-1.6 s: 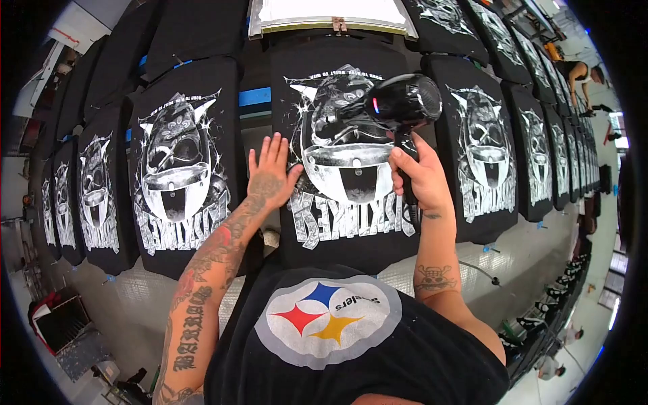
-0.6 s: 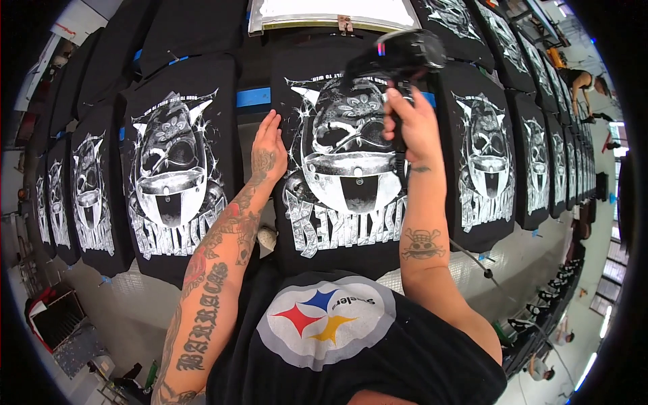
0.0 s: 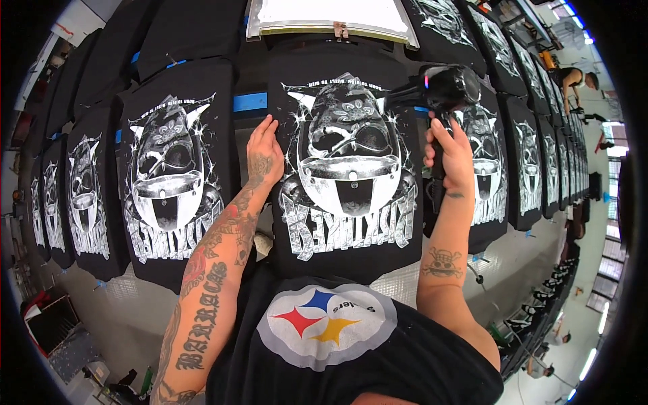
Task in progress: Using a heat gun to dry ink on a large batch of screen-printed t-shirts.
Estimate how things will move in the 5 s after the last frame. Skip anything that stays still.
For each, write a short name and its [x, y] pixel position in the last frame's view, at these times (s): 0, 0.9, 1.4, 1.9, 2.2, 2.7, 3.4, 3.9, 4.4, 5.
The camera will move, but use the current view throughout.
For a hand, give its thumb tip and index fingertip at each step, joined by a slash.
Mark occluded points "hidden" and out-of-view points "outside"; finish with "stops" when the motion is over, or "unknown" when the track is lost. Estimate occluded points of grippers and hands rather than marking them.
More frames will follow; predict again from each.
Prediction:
black hair dryer: [443, 91] [369, 116] [431, 245] [200, 263] [139, 243] [120, 223] [125, 251] [201, 260] [214, 239] [211, 270]
left hand: [271, 135]/[275, 121] [277, 176]/[277, 154] [281, 213]/[283, 197] [179, 292]/[178, 286] [166, 288]/[165, 284] [137, 247]/[137, 242] [133, 238]/[134, 233] [141, 231]/[144, 229] [161, 234]/[162, 229] [161, 227]/[162, 222]
right hand: [434, 119]/[430, 116] [370, 169]/[366, 151] [409, 280]/[413, 264] [215, 303]/[224, 277] [159, 285]/[163, 257] [131, 267]/[140, 238] [129, 293]/[146, 265] [198, 294]/[212, 279] [209, 278]/[223, 262] [206, 313]/[220, 287]

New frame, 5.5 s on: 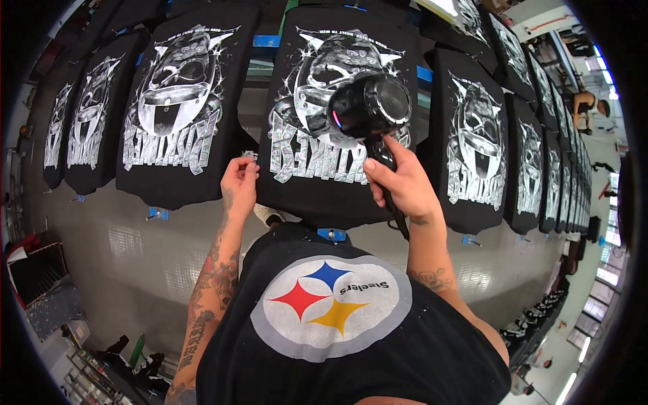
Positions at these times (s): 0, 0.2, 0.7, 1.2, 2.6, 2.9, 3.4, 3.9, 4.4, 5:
black hair dryer: [368, 109] [347, 81] [407, 132] [441, 141] [368, 12] [447, 47] [452, 81] [453, 140] [419, 162] [171, 113]
left hand: [253, 163]/[253, 161] [243, 172]/[245, 169] [260, 151]/[259, 147] [329, 155]/[324, 122] [308, 70]/[298, 50] [330, 70]/[321, 44] [320, 67]/[308, 43] [335, 141]/[337, 110] [316, 172]/[319, 144] [181, 237]/[184, 230]
right hand: [364, 161]/[363, 139] [343, 132]/[347, 120] [385, 175]/[391, 162] [418, 177]/[421, 161] [352, 34]/[355, 40] [425, 60]/[424, 64] [433, 105]/[430, 100] [432, 169]/[431, 160] [399, 204]/[398, 191] [174, 161]/[188, 153]

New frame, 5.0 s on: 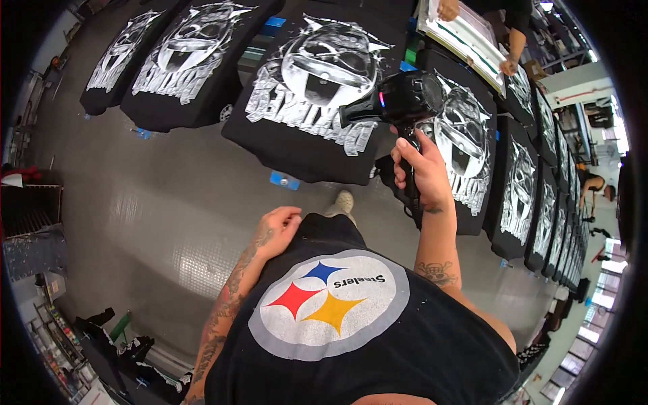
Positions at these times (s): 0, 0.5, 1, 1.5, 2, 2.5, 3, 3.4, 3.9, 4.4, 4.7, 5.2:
black hair dryer: [407, 99] [316, 59] [339, 68] [392, 109] [335, 75] [374, 93] [344, 113] [404, 122] [333, 47] [348, 70] [319, 50] [360, 88]
left hand: [298, 217]/[299, 211] [253, 187]/[253, 183] [235, 129]/[233, 121] [252, 115]/[245, 106] [248, 115]/[243, 101] [241, 99]/[242, 92] [250, 89]/[253, 87] [248, 90]/[251, 86] [246, 94]/[251, 88] [238, 90]/[246, 86] [241, 102]/[247, 100] [269, 94]/[272, 86]
right hand: [398, 139]/[395, 137] [309, 96]/[312, 99] [326, 102]/[335, 102] [368, 137]/[373, 137] [309, 107]/[332, 103] [345, 120]/[371, 124] [313, 145]/[327, 135] [376, 149]/[382, 145] [314, 71]/[333, 77] [320, 96]/[338, 97] [294, 76]/[313, 80] [338, 114]/[349, 114]

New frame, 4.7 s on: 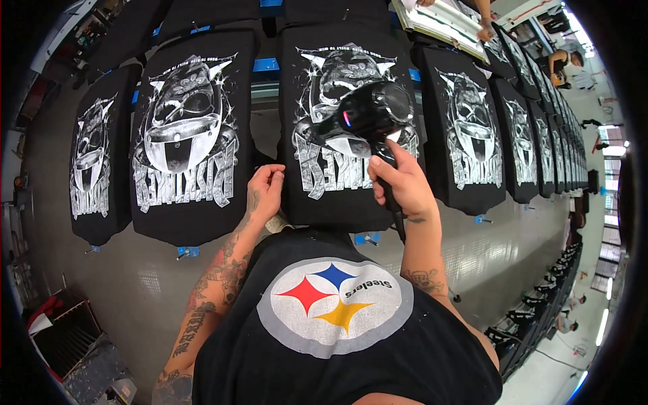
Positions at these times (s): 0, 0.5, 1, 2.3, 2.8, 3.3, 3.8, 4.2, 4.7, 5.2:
black hair dryer: [375, 113] [419, 142] [453, 143] [398, 50] [380, 21] [422, 39] [448, 97] [451, 153] [401, 172] [204, 205]
left hand: [279, 172]/[282, 167] [308, 156]/[306, 145] [335, 172]/[325, 139] [306, 95]/[303, 84] [322, 81]/[309, 60] [321, 81]/[305, 60] [352, 166]/[351, 134] [334, 151]/[323, 123] [305, 211]/[303, 190] [222, 297]/[221, 296]
right hand: [372, 158]/[371, 143] [421, 182]/[412, 165] [447, 177]/[440, 160] [390, 81]/[386, 80] [369, 47]/[369, 53] [411, 63]/[409, 65] [440, 126]/[436, 121] [446, 189]/[440, 176] [395, 216]/[391, 201] [220, 248]/[227, 231]

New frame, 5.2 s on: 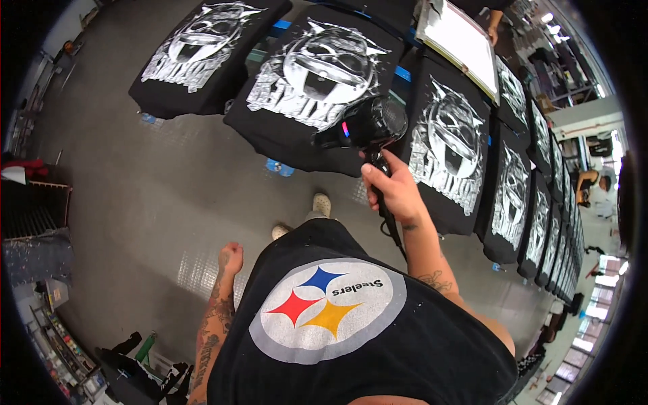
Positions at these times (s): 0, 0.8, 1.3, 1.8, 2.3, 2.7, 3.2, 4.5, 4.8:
black hair dryer: [372, 126] [299, 57] [388, 91] [311, 58] [325, 57] [408, 100] [365, 61] [293, 49] [236, 29]
left hand: [242, 247]/[238, 246] [214, 170]/[213, 173] [240, 107]/[241, 111] [242, 116]/[240, 116] [255, 96]/[253, 83] [302, 108]/[301, 84] [283, 104]/[279, 79] [218, 96]/[220, 85] [195, 78]/[196, 71]
right hand: [365, 165]/[365, 160] [294, 92]/[301, 87] [360, 116]/[374, 118] [281, 80]/[301, 85] [302, 78]/[316, 83] [376, 116]/[388, 120] [339, 79]/[348, 83] [261, 74]/[283, 73] [216, 51]/[233, 49]

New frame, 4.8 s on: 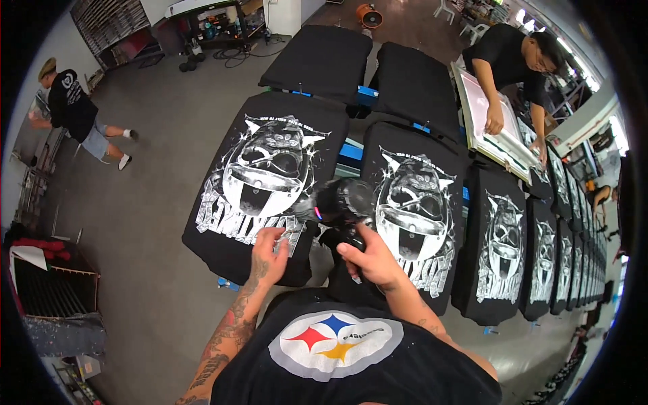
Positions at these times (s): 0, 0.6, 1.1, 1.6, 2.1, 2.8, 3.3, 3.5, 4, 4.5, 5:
black hair dryer: [342, 205] [350, 200] [218, 179] [322, 213] [233, 206] [225, 204] [242, 165] [235, 158] [253, 165] [283, 178] [315, 192]
left hand: [283, 241]/[281, 232] [198, 209]/[198, 203] [192, 218]/[196, 215] [189, 225]/[197, 223] [194, 225]/[203, 226] [193, 225]/[199, 225] [196, 212]/[199, 208] [200, 205]/[202, 202] [202, 205]/[204, 202] [230, 197]/[231, 188] [255, 229]/[248, 200]
right hand: [337, 248]/[339, 226] [328, 239]/[341, 228] [211, 218]/[225, 204] [299, 255]/[314, 245] [224, 245]/[239, 232] [218, 243]/[233, 230] [231, 200]/[247, 194] [226, 192]/[240, 189] [240, 199]/[254, 195] [267, 215]/[280, 206] [292, 228]/[306, 220]

